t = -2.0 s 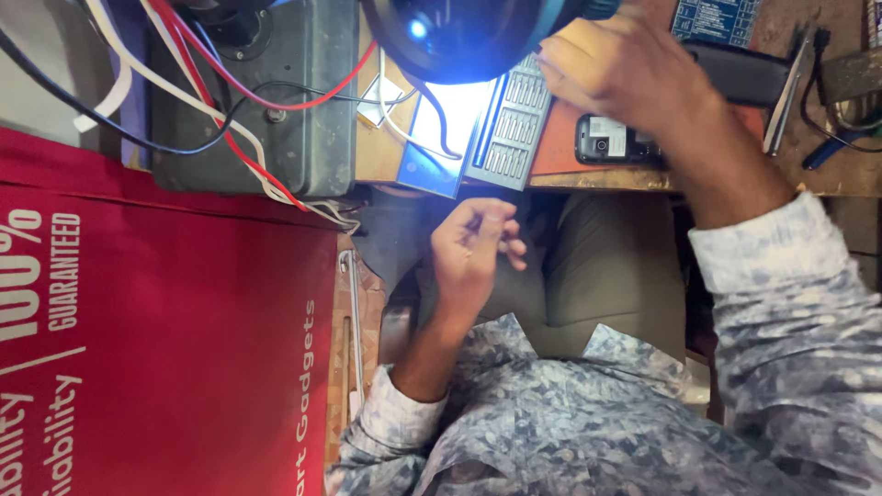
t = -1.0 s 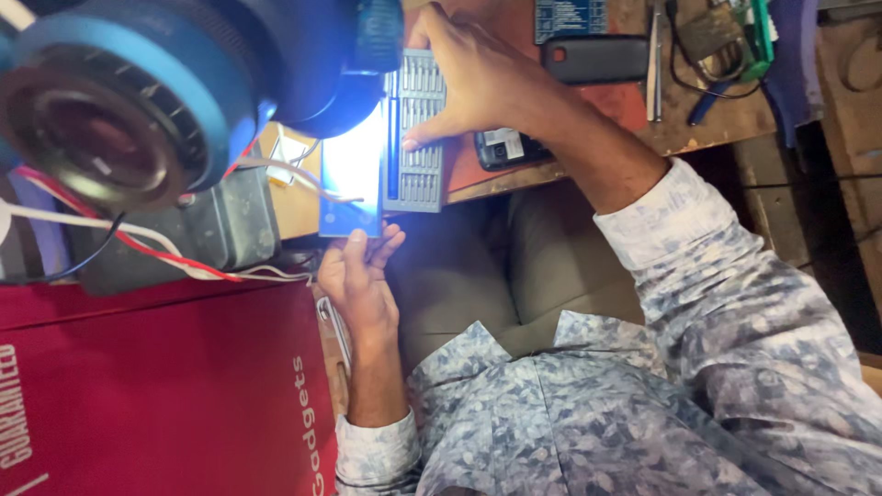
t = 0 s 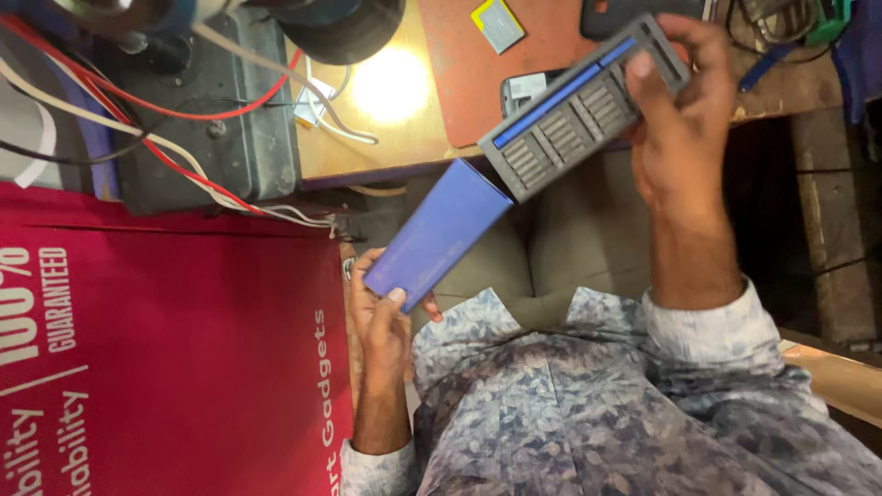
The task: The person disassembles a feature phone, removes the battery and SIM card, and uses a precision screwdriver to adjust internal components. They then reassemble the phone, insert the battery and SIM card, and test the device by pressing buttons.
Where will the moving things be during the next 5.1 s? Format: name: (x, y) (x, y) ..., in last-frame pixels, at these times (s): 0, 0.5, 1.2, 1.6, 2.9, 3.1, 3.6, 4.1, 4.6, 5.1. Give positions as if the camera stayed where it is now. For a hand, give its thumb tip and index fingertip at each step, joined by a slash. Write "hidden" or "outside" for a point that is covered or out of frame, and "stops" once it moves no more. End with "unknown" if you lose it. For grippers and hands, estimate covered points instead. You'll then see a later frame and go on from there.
gray screwdriver bit tray: (584, 107) (652, 176) (668, 216) hidden hidden hidden hidden hidden hidden hidden
blue screwdriver case sleeve: (438, 236) (508, 259) (552, 260) (578, 248) hidden hidden hidden hidden hidden hidden
left hand: (401, 293)/(384, 252) (439, 298)/(429, 257) (469, 279)/(457, 253) (482, 271)/(474, 247) (455, 241)/(477, 218) (451, 236)/(476, 216) (457, 237)/(478, 221) (456, 235)/(477, 221) (457, 235)/(477, 223) (498, 238)/(484, 224)
right hand: (642, 61)/(665, 31) (714, 161)/(745, 144) (713, 196)/(743, 178) (629, 231)/(614, 207) outside outside (644, 41)/(642, 23) (630, 64)/(632, 40) (623, 71)/(624, 40) (605, 56)/(598, 23)

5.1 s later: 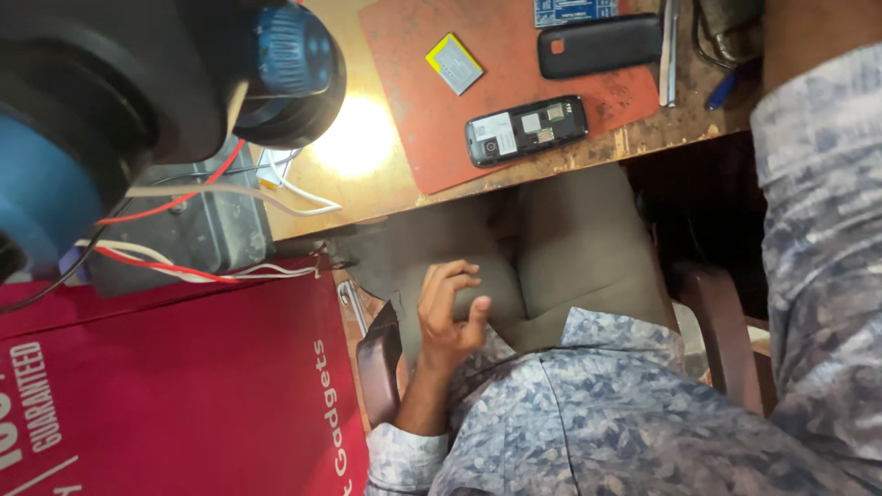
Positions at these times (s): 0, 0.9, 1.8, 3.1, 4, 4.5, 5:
black feature phone: (526, 131) (487, 171) (533, 258) (516, 254) (518, 254) (501, 239) (528, 245)
yellow and gray phone battery: (453, 63) (529, 103) (534, 287) (515, 274) (521, 277) (508, 254) hidden
black phone back cover: (599, 44) (599, 44) hidden hidden hidden hidden (538, 256)
left hand: (491, 291)/(475, 278) (498, 208)/(464, 161) (503, 259)/(538, 247) (531, 263)/(527, 216) (529, 261)/(528, 225) (525, 268)/(508, 206) (549, 273)/(539, 225)
right hand: (565, 112)/(554, 82) (542, 124)/(551, 100) (552, 305)/(545, 284) (637, 128)/(638, 107) (668, 116)/(673, 89) (660, 81)/(657, 75) (583, 274)/(595, 254)

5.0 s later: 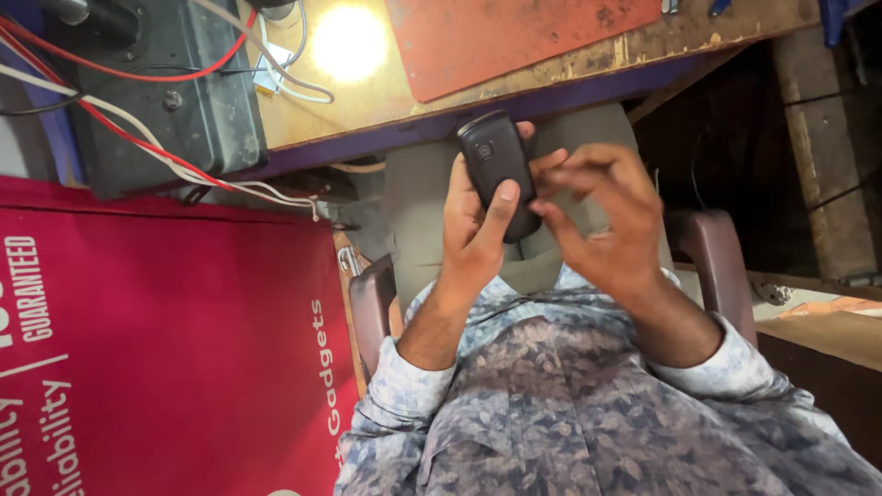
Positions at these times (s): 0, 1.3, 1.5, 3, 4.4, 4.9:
black feature phone: (498, 176) (547, 205) (548, 202) (512, 228) (553, 184) (550, 182)
left hand: (509, 190)/(503, 141) (538, 209)/(529, 167) (528, 208)/(521, 161) (438, 193)/(463, 181) (531, 224)/(507, 158) (528, 223)/(506, 156)
right hand: (545, 194)/(558, 171) (548, 235)/(539, 182) (571, 229)/(547, 185) (544, 252)/(513, 214) (575, 212)/(555, 164) (572, 214)/(550, 169)

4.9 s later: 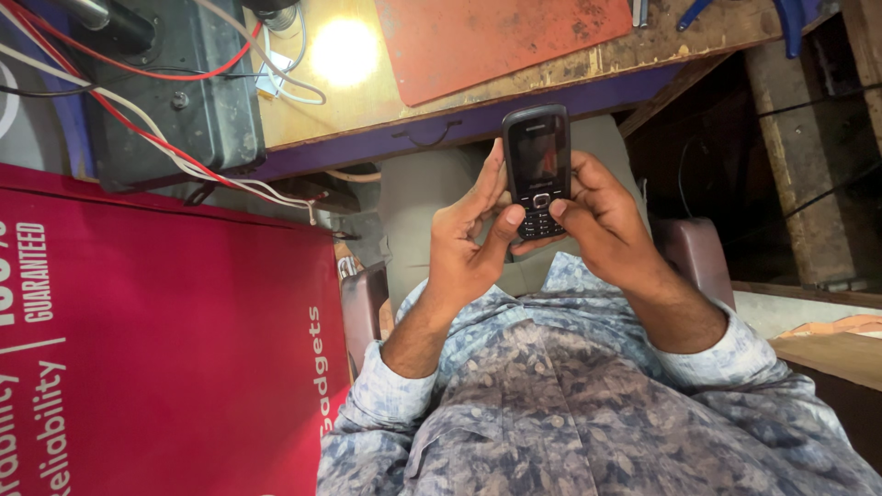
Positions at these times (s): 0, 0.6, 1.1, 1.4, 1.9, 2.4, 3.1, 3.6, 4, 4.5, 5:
black feature phone: (537, 172) (539, 172) (537, 172) (542, 174) (535, 179) (536, 172) (538, 174) (541, 176) (541, 176) (517, 186) (496, 193)
black phone back cover: hidden hidden hidden hidden hidden hidden hidden hidden hidden (520, 185) (499, 192)
left hand: (518, 211)/(496, 146) (519, 210)/(496, 143) (517, 210)/(493, 147) (521, 211)/(496, 147) (517, 206)/(508, 154) (517, 197)/(509, 146) (518, 200)/(508, 149) (520, 200)/(513, 148) (521, 202)/(514, 149) (532, 212)/(456, 130) (518, 213)/(458, 126)
right hand: (559, 203)/(538, 161) (558, 200)/(540, 156) (559, 205)/(539, 158) (563, 206)/(541, 158) (556, 207)/(539, 171) (555, 202)/(537, 160) (559, 204)/(539, 165) (561, 204)/(542, 165) (561, 206)/(542, 168) (528, 229)/(524, 156) (543, 232)/(512, 180)

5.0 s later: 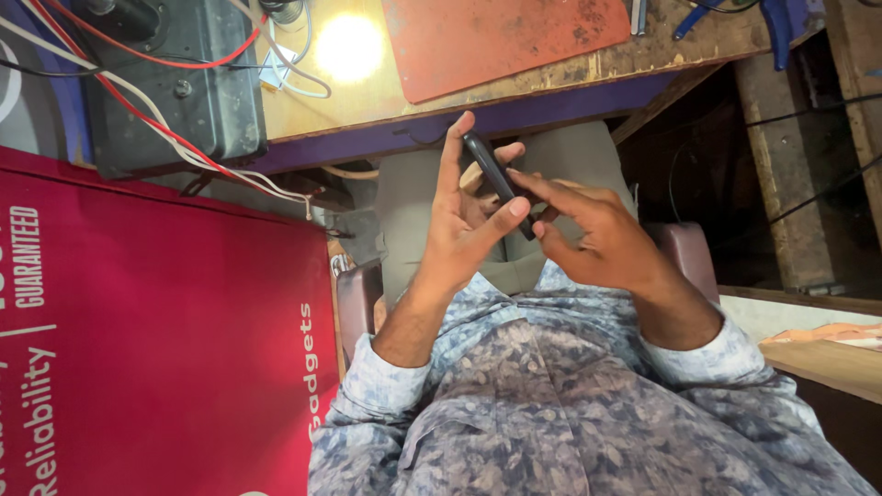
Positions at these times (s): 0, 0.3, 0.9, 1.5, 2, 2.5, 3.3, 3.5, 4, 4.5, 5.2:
black feature phone: (499, 185) (511, 191) (510, 189) (498, 193) (484, 195) (492, 195) (503, 199) (499, 199) (498, 198) (500, 167) (499, 176)
black phone back cover: (503, 183) (515, 189) (515, 186) (557, 130) (566, 20) stops
left hand: (520, 205)/(464, 118) (534, 217)/(478, 128) (538, 219)/(488, 136) (481, 189)/(477, 124) (433, 173)/(473, 127) (450, 183)/(481, 130) (455, 182)/(499, 133) (454, 181)/(497, 133) (459, 179)/(491, 132) (496, 182)/(452, 115) (504, 179)/(498, 162)
right hand: (543, 226)/(515, 173) (547, 222)/(522, 175) (541, 231)/(523, 178) (603, 146)/(586, 124) (531, 163)/(550, 90) (499, 262)/(509, 186) (500, 258)/(516, 187) (501, 260)/(515, 187) (501, 260)/(507, 184) (546, 219)/(525, 175) (538, 201)/(523, 180)

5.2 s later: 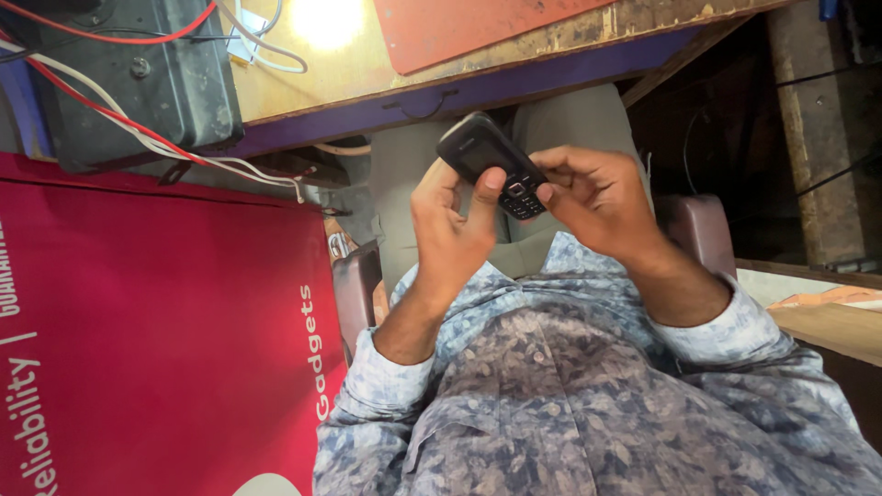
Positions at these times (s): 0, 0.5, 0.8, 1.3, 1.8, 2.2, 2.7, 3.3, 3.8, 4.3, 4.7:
black feature phone: (496, 165) (515, 165) (518, 167) (520, 173) (522, 174) (522, 173) (523, 174) (524, 174) (525, 174) (523, 174) (478, 153)
left hand: (501, 171)/(495, 150) (514, 179)/(512, 156) (504, 184)/(511, 164) (501, 187)/(510, 185) (501, 190)/(513, 184) (503, 190)/(515, 184) (504, 189)/(515, 186) (505, 190)/(517, 184) (506, 189)/(517, 183) (505, 187)/(514, 185) (455, 146)/(477, 164)
right hand: (540, 190)/(523, 167) (544, 187)/(538, 176) (545, 188)/(539, 179) (548, 194)/(542, 186) (551, 194)/(542, 187) (552, 192)/(545, 189) (554, 194)/(545, 190) (555, 194)/(549, 190) (555, 196)/(548, 191) (553, 196)/(547, 191) (567, 95)/(571, 76)

